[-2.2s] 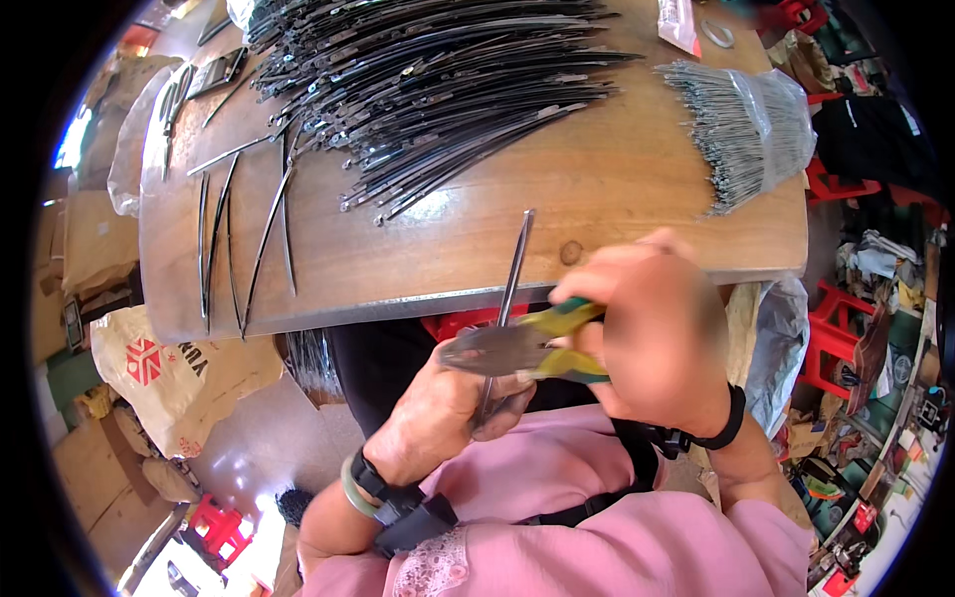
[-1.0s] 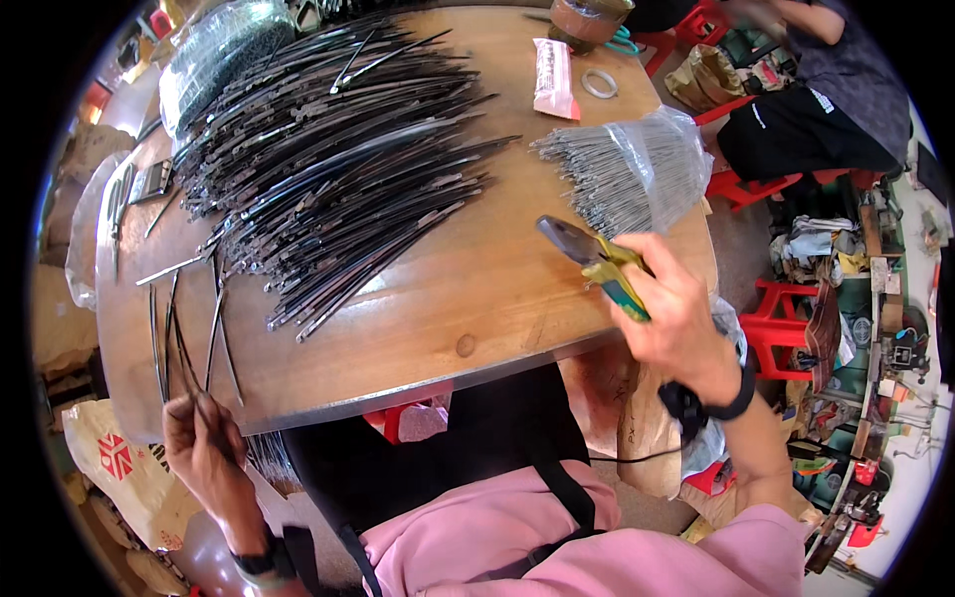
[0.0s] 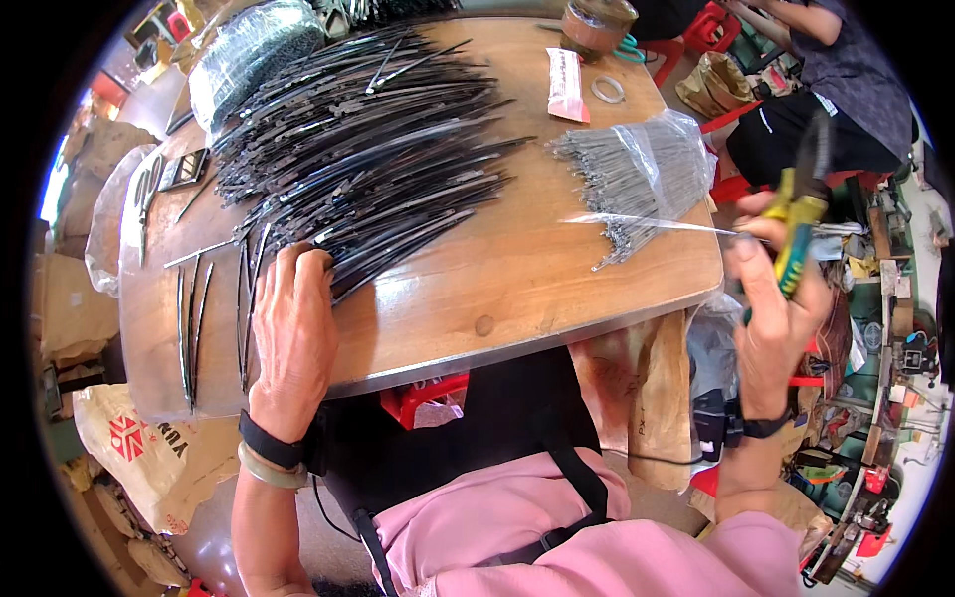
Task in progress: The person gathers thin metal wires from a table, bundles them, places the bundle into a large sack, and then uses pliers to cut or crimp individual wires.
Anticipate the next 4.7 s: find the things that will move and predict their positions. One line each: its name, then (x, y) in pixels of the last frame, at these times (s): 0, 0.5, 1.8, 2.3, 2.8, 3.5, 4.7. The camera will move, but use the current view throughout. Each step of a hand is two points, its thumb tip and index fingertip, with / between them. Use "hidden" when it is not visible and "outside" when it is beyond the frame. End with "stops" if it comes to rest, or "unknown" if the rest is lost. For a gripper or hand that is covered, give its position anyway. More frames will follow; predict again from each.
yellow and green pliers: (801, 206) (654, 280) (710, 297) (591, 338) (495, 377) (486, 407) (582, 251)
hinged black metal rib: hidden (358, 286) (457, 404) (448, 400) (454, 401) (453, 381) (276, 307)
thin silver wire: (657, 224) hidden (559, 396) (507, 399) (481, 422) hidden hidden
left hand: (321, 283)/(321, 271) (356, 344)/(370, 315) (473, 443)/(468, 422) (459, 442)/(452, 433) (466, 457)/(461, 449) (470, 428)/(480, 431) (282, 372)/(257, 329)
right hand: (746, 242)/(746, 231) (664, 318)/(652, 307) (666, 364)/(665, 344) (582, 372)/(593, 352) (535, 403)/(534, 382) (531, 408)/(519, 390) (632, 267)/(624, 254)

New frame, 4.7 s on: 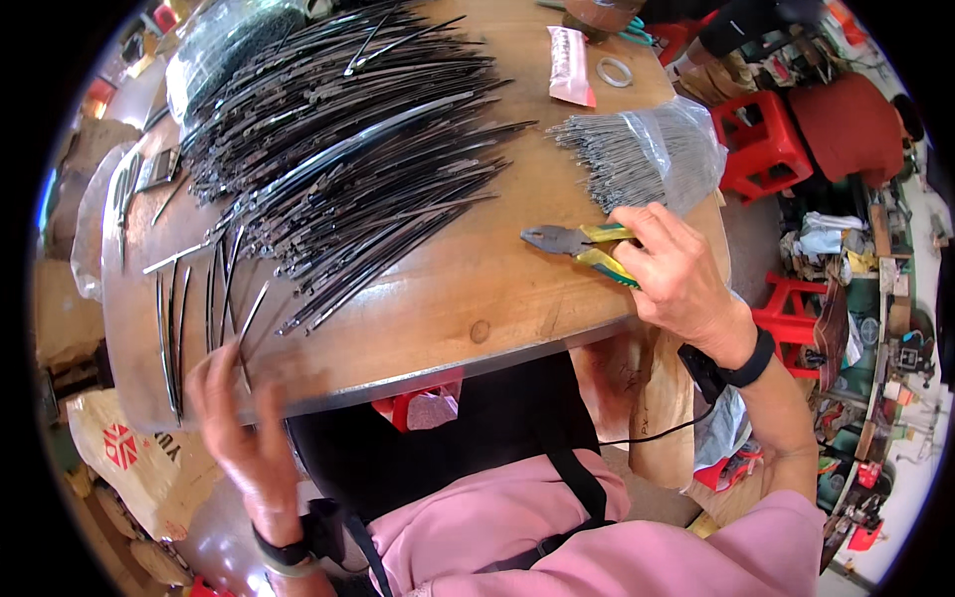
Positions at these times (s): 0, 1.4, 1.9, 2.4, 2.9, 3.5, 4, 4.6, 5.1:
yellow and green pliers: (585, 245) (680, 287) (521, 362) (489, 386) (488, 397) (534, 419) (500, 422) (511, 381) (510, 399)
hinged black metal rib: (218, 291) (218, 291) (218, 291) (218, 291) (218, 291) (218, 291) (218, 291) (218, 291) (170, 331)
hinged black metal rib: (254, 313) (250, 347) (250, 347) (250, 347) (250, 347) (250, 347) (250, 347) (250, 347) (186, 331)
hinged black metal rib: hidden (394, 393) (448, 406) (449, 417) (420, 433) (455, 415) (461, 413) (154, 347) hidden
thin silver wire: hidden (506, 403) (492, 429) (478, 435) (441, 477) hidden hidden hidden hidden
left hand: (263, 384)/(234, 341) (427, 451)/(427, 418) (459, 467)/(454, 463) (457, 472)/(456, 470) (459, 454)/(472, 448) (453, 436)/(449, 431) (442, 428)/(435, 423) (166, 366)/(157, 357) (197, 379)/(184, 373)
right hand: (639, 263)/(631, 249) (636, 362)/(637, 340) (541, 404)/(541, 384) (531, 409)/(526, 394) (528, 416)/(518, 403) (547, 465)/(529, 425) (529, 463)/(520, 431) (499, 433)/(506, 395) (498, 445)/(510, 416)

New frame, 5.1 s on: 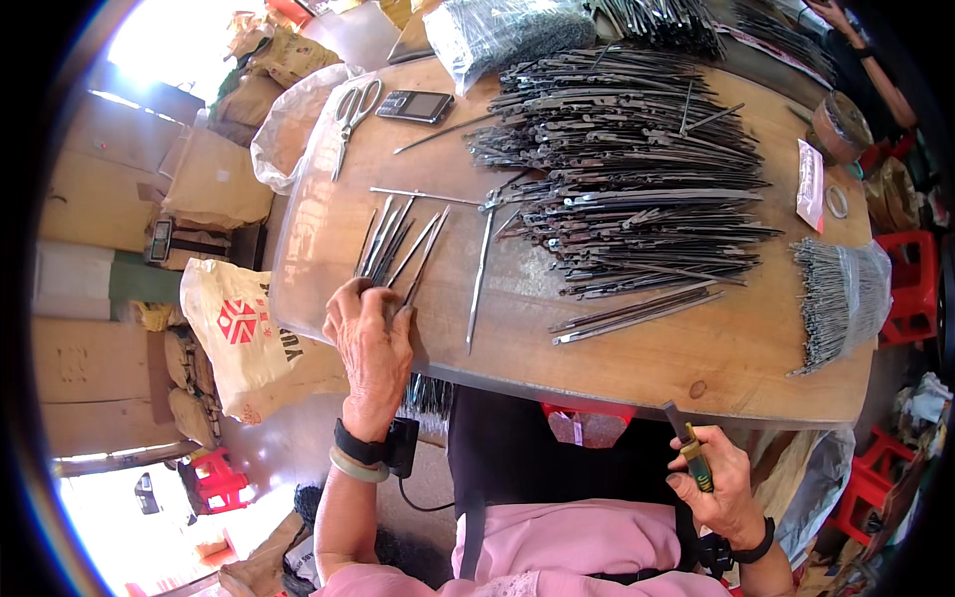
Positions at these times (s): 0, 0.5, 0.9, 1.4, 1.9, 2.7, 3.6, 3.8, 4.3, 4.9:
yellow and green pliers: (689, 448) (858, 379) (840, 359) (782, 349) (909, 432) (827, 403) (676, 409) (679, 423) (734, 434) (642, 427)
hinged black metal rib: hidden hidden hidden hidden (450, 197) (621, 382) (634, 420) (620, 431) (653, 409) (625, 367)
thin silver wire: hidden hidden hidden hidden (863, 400) (698, 466) (646, 448) (617, 474) hidden hidden
left hand: (402, 311)/(390, 300) (480, 209)/(478, 205) (454, 201)/(447, 187) (469, 216)/(464, 206) (457, 222)/(446, 222) (602, 469)/(626, 433) (607, 476)/(617, 464) (617, 462)/(639, 456) (639, 432)/(645, 432) (597, 401)/(597, 401)
right hand: (664, 481)/(680, 461) (826, 400)/(822, 396) (821, 390)/(826, 378) (806, 380)/(810, 371) (872, 427)/(888, 418) (801, 443)/(800, 431) (700, 451)/(708, 425) (699, 455)/(706, 435) (705, 473)/(717, 443) (649, 480)/(669, 446)

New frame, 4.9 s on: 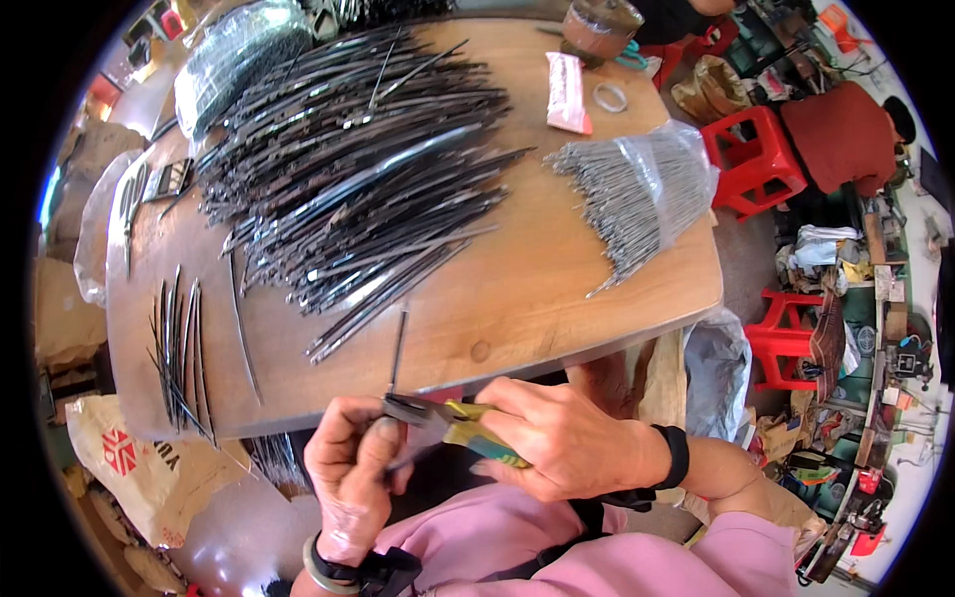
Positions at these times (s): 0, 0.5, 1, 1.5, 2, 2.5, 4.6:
yellow and green pliers: (452, 424) (641, 137) (709, 182) (653, 265) (643, 259) (644, 331) (616, 335)
plastic-wrapped bundle of silver wires: (639, 191) (634, 190) (663, 208) (659, 199) stops
hinged black metal rib: (395, 373) (190, 338) (222, 334) stops
left hand: (384, 418)/(388, 417) (187, 378)/(186, 371) (226, 386)/(207, 362) (326, 421)/(327, 412) (350, 431)/(339, 397) (335, 370)/(332, 345) (334, 377)/(329, 345)
right hand: (490, 474)/(493, 433) (637, 169)/(657, 154) (689, 213)/(697, 212) (638, 303)/(649, 296) (620, 300)/(625, 296) (619, 377)/(613, 373) (596, 369)/(585, 368)

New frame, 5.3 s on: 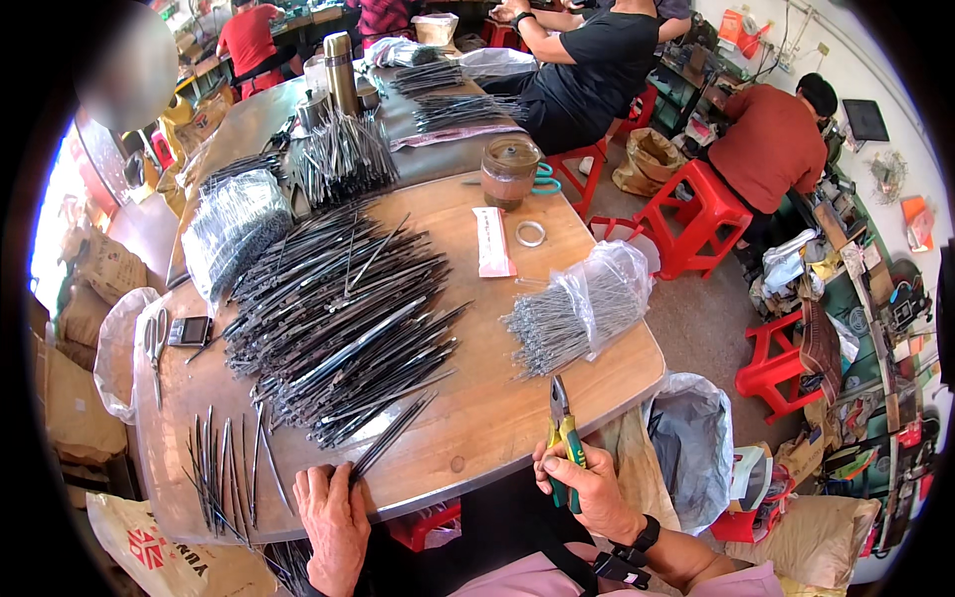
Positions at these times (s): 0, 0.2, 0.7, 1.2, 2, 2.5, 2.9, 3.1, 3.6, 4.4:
yellow and green pliers: (564, 433) (563, 432) (564, 431) (617, 354) (499, 355) (527, 293) (528, 343) (623, 337) (601, 390) (458, 483)
hinged black metal rib: (391, 437) (391, 437) (391, 437) (391, 437) (372, 437) (376, 471) (399, 496) (374, 477) (378, 477) (419, 521)
left hand: (351, 491)/(346, 468) (354, 492)/(346, 468) (354, 492)/(345, 469) (338, 491)/(336, 477) (329, 485)/(326, 478) (349, 526)/(353, 518) (399, 554)/(396, 533) (391, 560)/(390, 508) (411, 522)/(408, 521) (448, 564)/(447, 557)
right hand: (549, 464)/(543, 466) (549, 463)/(539, 461) (551, 463)/(541, 462) (590, 403)/(587, 397) (535, 370)/(536, 364) (538, 348)/(533, 326) (578, 363)/(572, 344) (568, 385)/(574, 368) (582, 436)/(575, 426) (498, 498)/(482, 482)

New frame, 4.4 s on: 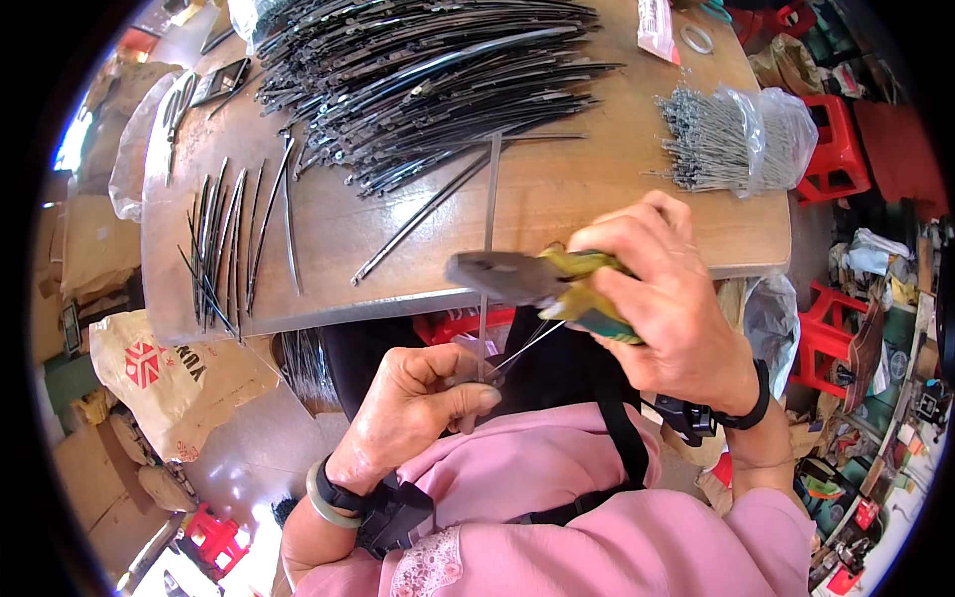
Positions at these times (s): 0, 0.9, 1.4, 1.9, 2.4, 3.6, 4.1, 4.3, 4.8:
yellow and green pliers: (555, 284) (564, 353) (566, 360) (593, 282) (661, 102) (771, 237) (574, 279) (531, 296) (518, 339)
hinged black metal rib: (483, 328) (494, 322) (512, 320) (294, 308) (287, 246) stops
hinged black metal rib: (425, 209) (425, 209) (425, 209) (425, 209) (438, 204) (462, 307) (478, 331) (477, 331) (524, 310)
thin silver wire: hidden hidden hidden hidden hidden (604, 333) (541, 346) (522, 358) hidden
left hand: (493, 398)/(494, 387) (517, 361)/(528, 364) (492, 359)/(488, 345) (298, 326)/(299, 332) (373, 274)/(375, 252) (492, 362)/(493, 335) (498, 402)/(498, 390) (497, 403)/(498, 395) (538, 360)/(536, 370)
right hand: (601, 322)/(595, 291) (601, 353)/(595, 326) (574, 414)/(562, 366) (596, 328)/(604, 287) (708, 149)/(706, 120) (737, 289)/(731, 277) (618, 321)/(616, 285) (585, 330)/(578, 301) (592, 358)/(576, 333)

